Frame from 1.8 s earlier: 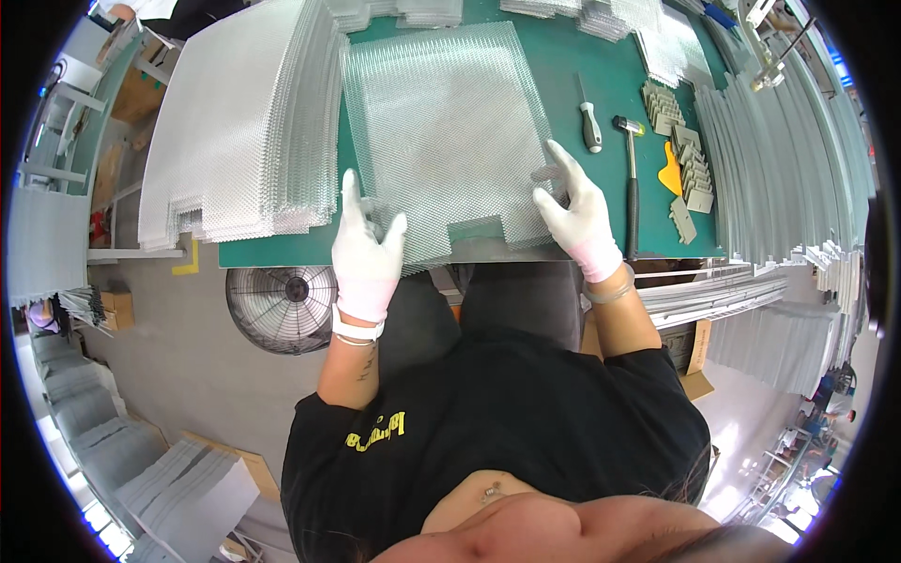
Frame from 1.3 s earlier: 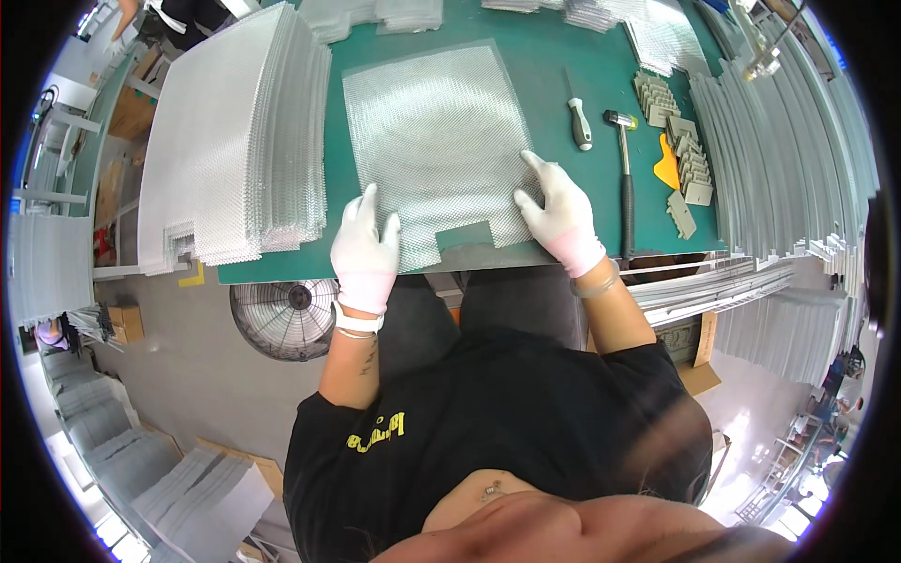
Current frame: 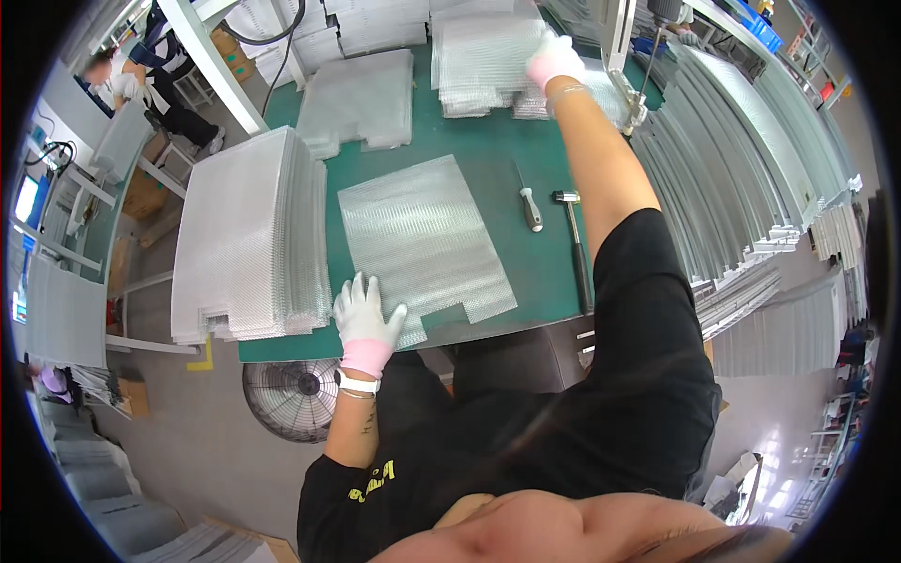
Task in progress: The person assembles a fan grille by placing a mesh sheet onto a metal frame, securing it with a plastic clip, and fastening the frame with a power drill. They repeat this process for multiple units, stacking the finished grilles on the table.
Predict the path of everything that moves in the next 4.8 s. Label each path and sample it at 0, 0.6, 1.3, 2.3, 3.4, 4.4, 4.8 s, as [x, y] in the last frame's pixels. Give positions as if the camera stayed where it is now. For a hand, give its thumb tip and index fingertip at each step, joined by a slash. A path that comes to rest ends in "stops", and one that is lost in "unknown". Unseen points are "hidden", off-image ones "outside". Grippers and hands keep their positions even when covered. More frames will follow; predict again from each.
notched metal mesh sheet: [490, 51] [460, 50] [418, 243] [420, 248] stops
notched metal mesh sheet: hidden hidden hidden hidden hidden [348, 52] [432, 107]
left hand: [402, 308]/[371, 277] [397, 303]/[361, 271] [389, 304]/[344, 273] [391, 301]/[363, 270] [275, 307]/[234, 292] [258, 319]/[238, 296] [275, 381]/[236, 361]
right hand: [540, 56]/[550, 42] [558, 52]/[559, 22] [503, 287]/[505, 259] [498, 290]/[501, 264] [474, 242]/[473, 218] [376, 28]/[371, 5] [530, 165]/[532, 124]

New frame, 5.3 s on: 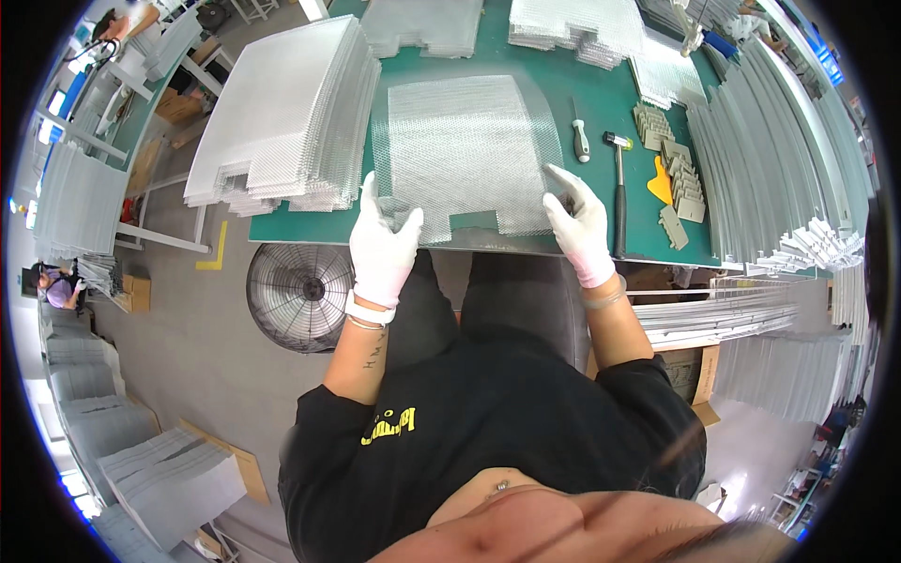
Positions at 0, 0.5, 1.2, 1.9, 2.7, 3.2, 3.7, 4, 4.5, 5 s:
notched metal mesh sheet: hidden hidden hidden hidden [672, 75] [672, 55] [465, 73] [474, 111] [464, 147] [465, 147]
left hand: [422, 216]/[369, 176] [427, 217]/[386, 180] [425, 216]/[387, 183] [418, 221]/[413, 187] [418, 226]/[413, 197] [427, 220]/[416, 190] [459, 195]/[445, 167] [425, 207]/[388, 165] [435, 216]/[402, 175] [432, 217]/[400, 175]
right hand: [549, 201]/[549, 172] [540, 201]/[542, 177] [535, 201]/[537, 177] [605, 115]/[606, 110] [673, 62]/[697, 71] [665, 37]/[713, 37] [536, 240]/[575, 188] [560, 210]/[594, 153] [530, 213]/[546, 176] [526, 215]/[539, 182]

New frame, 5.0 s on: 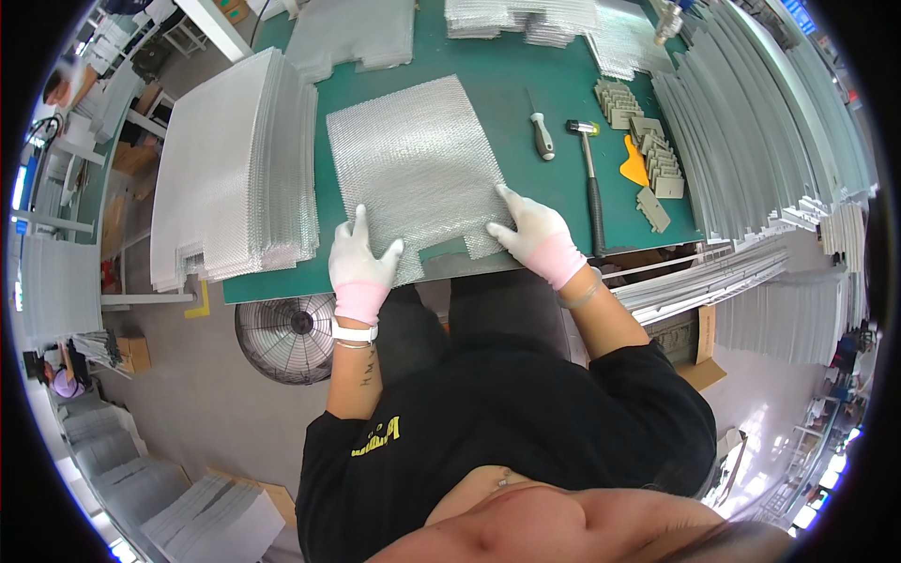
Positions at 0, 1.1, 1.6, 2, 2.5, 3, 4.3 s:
notched metal mesh sheet: [417, 172] [422, 181] [422, 181] [421, 193] [424, 204] [425, 204] [447, 161]
gray-green plastic clip: [652, 210] [657, 205] [487, 307] [465, 296] [455, 296] [456, 298] [471, 285]
left hand: [398, 244]/[357, 207] [326, 474]/[252, 410] [386, 290]/[392, 281] [412, 278]/[418, 275] [413, 300]/[424, 300] [425, 299]/[436, 295] [457, 303]/[468, 285]
right hand: [495, 225]/[503, 186] [646, 209]/[657, 199] [491, 316]/[493, 306] [473, 289]/[466, 298] [468, 288]/[463, 299] [467, 291]/[463, 297] [469, 289]/[449, 294]

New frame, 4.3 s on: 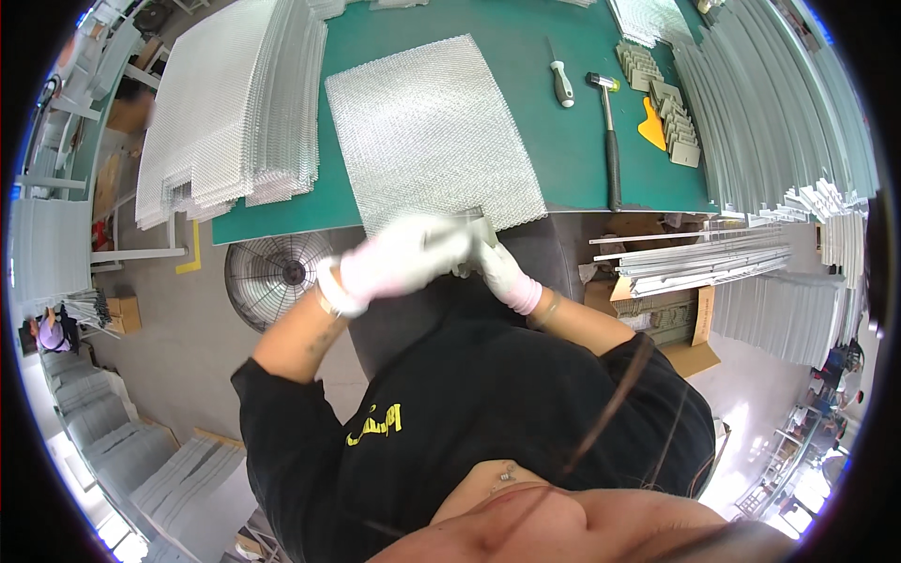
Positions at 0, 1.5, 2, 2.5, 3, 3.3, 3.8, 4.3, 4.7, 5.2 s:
gray-green plastic clip: [479, 229] [461, 178] stops
bendable metal frame strip: hidden [703, 245] [610, 256] [516, 339] [536, 311] [547, 311] [550, 315] [550, 311] [545, 311] [544, 327]
left hand: [464, 245]/[476, 228] [495, 309]/[514, 295] [523, 266]/[540, 245] [337, 295]/[379, 283] [403, 275]/[385, 245] [376, 284]/[363, 264] [292, 299]/[267, 290] [310, 281]/[306, 286] [405, 280]/[408, 275] [512, 218]/[533, 220]
right hand: [475, 237]/[452, 241] [599, 255]/[595, 246] [473, 322]/[471, 309] [777, 255]/[766, 248] [590, 75]/[577, 77] [550, 118]/[544, 108] [568, 120]/[564, 107] [578, 122]/[576, 107] [551, 125]/[553, 108] [565, 207]/[583, 159]

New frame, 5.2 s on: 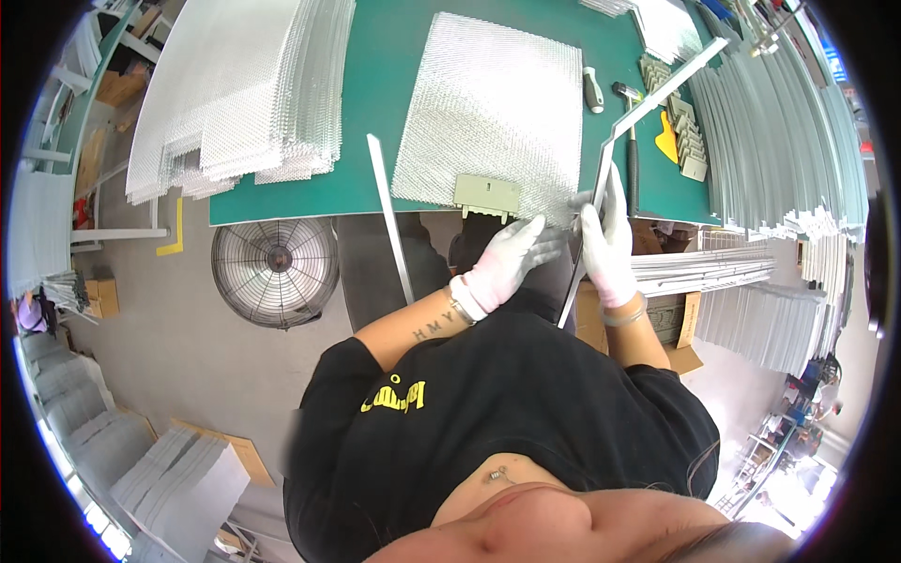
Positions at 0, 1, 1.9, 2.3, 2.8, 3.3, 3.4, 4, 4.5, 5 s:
notched metal mesh sheet: [496, 113] [485, 68] [486, 63] [467, 72] [464, 72] [516, 49] [520, 48] outside outside outside
gray-green plastic clip: [486, 194] [491, 130] [490, 124] [491, 141] [498, 152] [545, 189] [550, 198] [538, 163] [590, 16] [575, 8]
bendable metal frame strip: [562, 324] [576, 338] [573, 339] [583, 333] [579, 324] [579, 328] [579, 328] [606, 303] [622, 161] [608, 133]
left hand: [535, 215]/[551, 218] [562, 129]/[573, 136] [564, 127]/[570, 132] [560, 144]/[571, 145] [400, 151]/[393, 110] [445, 198]/[385, 127] [440, 218]/[397, 148] [298, 195]/[252, 122] [366, 11]/outside [355, 15]/outside
right hand: [589, 209]/[608, 164] [581, 174]/[587, 141] [577, 186]/[582, 151] [573, 130]/[571, 108] [564, 134]/[568, 138] [612, 173]/[605, 145] [615, 181]/[610, 149] [663, 148]/[663, 86] [668, 63]/[680, 104] [670, 45]/[679, 66]

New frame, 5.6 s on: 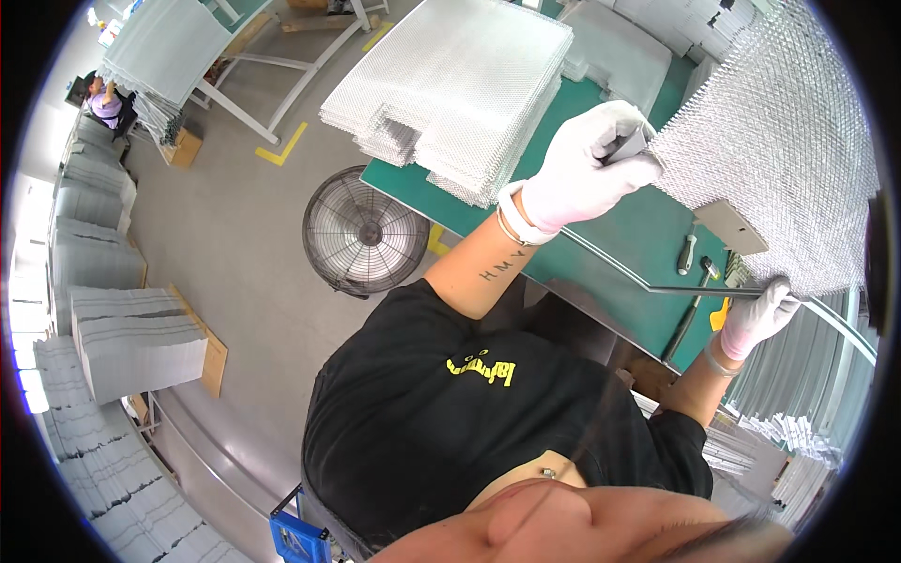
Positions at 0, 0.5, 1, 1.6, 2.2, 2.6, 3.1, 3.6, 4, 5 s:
notched metal mesh sheet: [771, 155] [782, 155] [745, 151] [708, 180] [669, 206] [695, 289] [591, 371] [640, 303] [626, 338] [624, 339]
gray-green plastic clip: [731, 227] [719, 223] [692, 225] [657, 250] [632, 262] [628, 267] [624, 273] [647, 265] [621, 267] [607, 262]
bendable metal frame strip: [649, 289] [663, 285] [676, 290] [685, 296] [675, 291] [748, 314] [668, 288] [687, 284] [668, 286] [653, 279]
left hand: [643, 167]/[647, 141] [631, 168]/[647, 121] [628, 161]/[626, 126] [608, 164]/[609, 122] [595, 181]/[598, 145] [623, 265]/[624, 249] [578, 296]/[591, 262] [598, 232]/[626, 218] [556, 248]/[558, 242] [468, 263]/[468, 257]
right hand: [784, 279]/[788, 263] [768, 277]/[787, 256] [739, 271]/[750, 260] [748, 266]/[762, 247] [717, 266]/[726, 242] [762, 337]/[756, 316] [672, 432]/[671, 424] [751, 363]/[747, 340] [718, 389]/[722, 375] [703, 392]/[721, 381]

